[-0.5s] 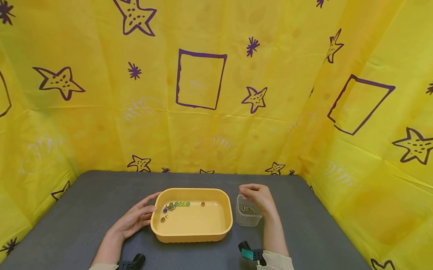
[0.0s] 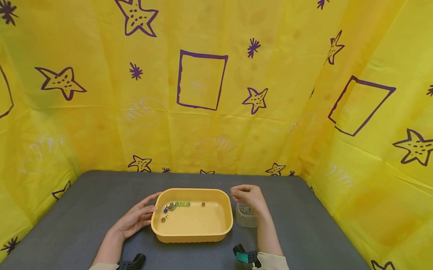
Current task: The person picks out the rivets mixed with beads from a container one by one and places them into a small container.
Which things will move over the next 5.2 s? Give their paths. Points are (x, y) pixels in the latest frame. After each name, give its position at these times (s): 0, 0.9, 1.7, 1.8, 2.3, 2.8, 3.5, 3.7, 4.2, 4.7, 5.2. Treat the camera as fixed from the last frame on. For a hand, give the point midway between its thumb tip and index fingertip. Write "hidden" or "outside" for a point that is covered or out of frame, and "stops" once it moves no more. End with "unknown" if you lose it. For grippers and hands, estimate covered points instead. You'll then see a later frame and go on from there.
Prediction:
right hand: (229, 192) (211, 196) (188, 201) (185, 201) (171, 204) (162, 207) (163, 213) (163, 215) (162, 216) (162, 218) (165, 219)

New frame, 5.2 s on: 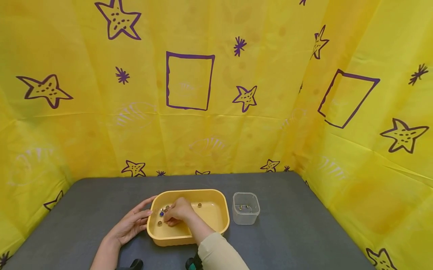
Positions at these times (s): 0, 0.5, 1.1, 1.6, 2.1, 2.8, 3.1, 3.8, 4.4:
small metal rivet: hidden hidden hidden hidden hidden (165, 219) (166, 217) (173, 211) (186, 206)
right hand: (160, 222) (160, 222) (160, 220) (159, 222) (159, 222) (160, 218) (161, 216) (169, 211) (181, 204)

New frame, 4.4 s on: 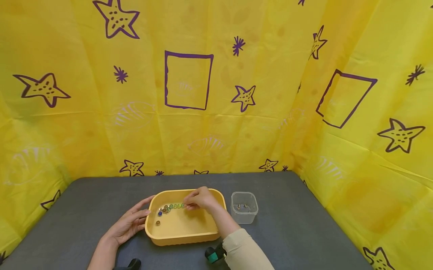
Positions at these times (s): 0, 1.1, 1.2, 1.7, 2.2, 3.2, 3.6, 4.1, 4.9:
small metal rivet: (185, 205) (205, 195) (207, 195) (219, 190) (232, 191) (242, 194) hidden hidden hidden
right hand: (180, 204) (201, 194) (203, 193) (216, 189) (230, 189) (239, 193) (239, 192) (236, 191) (223, 192)

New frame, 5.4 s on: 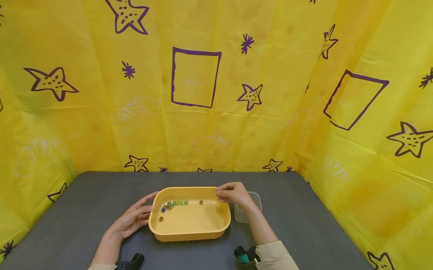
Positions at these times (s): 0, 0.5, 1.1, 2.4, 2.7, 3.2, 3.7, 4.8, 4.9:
right hand: (214, 193) (202, 196) (186, 200) (166, 207) (165, 211) stops

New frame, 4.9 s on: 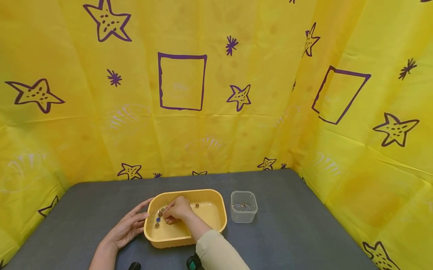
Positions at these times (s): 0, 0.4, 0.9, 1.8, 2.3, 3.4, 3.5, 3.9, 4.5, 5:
small metal rivet: (163, 217) (163, 217) (164, 215) (167, 210) (176, 204) (199, 194) (201, 193) (214, 189) (228, 191) (238, 194)
right hand: (159, 218) (159, 218) (160, 214) (163, 209) (170, 204) (195, 194) (198, 193) (210, 190) (226, 191) (235, 194)

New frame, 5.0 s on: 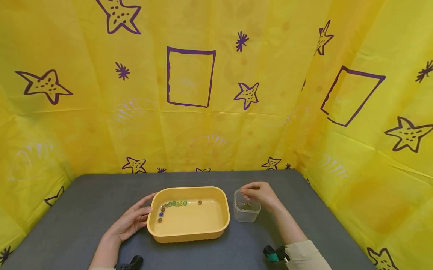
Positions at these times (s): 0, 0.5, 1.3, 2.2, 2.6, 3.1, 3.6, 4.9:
right hand: (240, 193) (242, 194) (242, 193) (227, 193) (220, 195) (208, 197) (195, 202) (170, 209)

